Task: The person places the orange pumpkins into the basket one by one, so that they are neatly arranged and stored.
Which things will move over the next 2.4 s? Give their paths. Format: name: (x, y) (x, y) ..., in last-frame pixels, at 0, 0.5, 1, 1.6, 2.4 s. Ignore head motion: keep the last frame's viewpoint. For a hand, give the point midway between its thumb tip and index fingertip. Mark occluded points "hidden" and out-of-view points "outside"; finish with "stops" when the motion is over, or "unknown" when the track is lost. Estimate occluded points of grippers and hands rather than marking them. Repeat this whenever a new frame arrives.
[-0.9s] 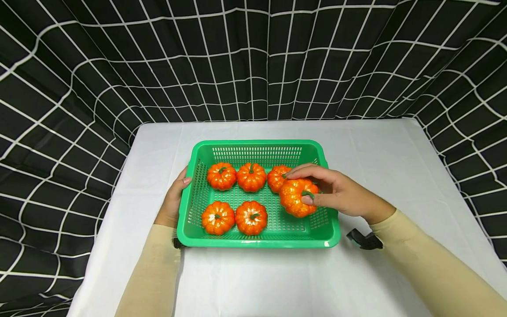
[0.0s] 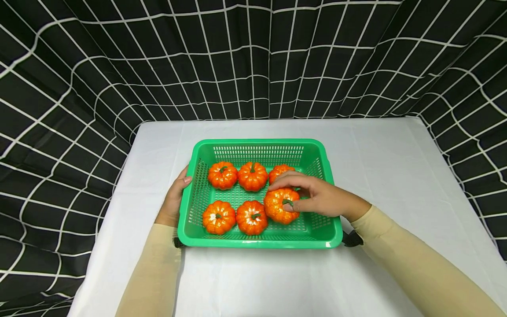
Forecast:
small orange pumpkin: (283, 205) (282, 213) (282, 213) (284, 212) (287, 219)
right hand: (281, 200) (279, 208) (279, 208) (282, 207) (287, 217)

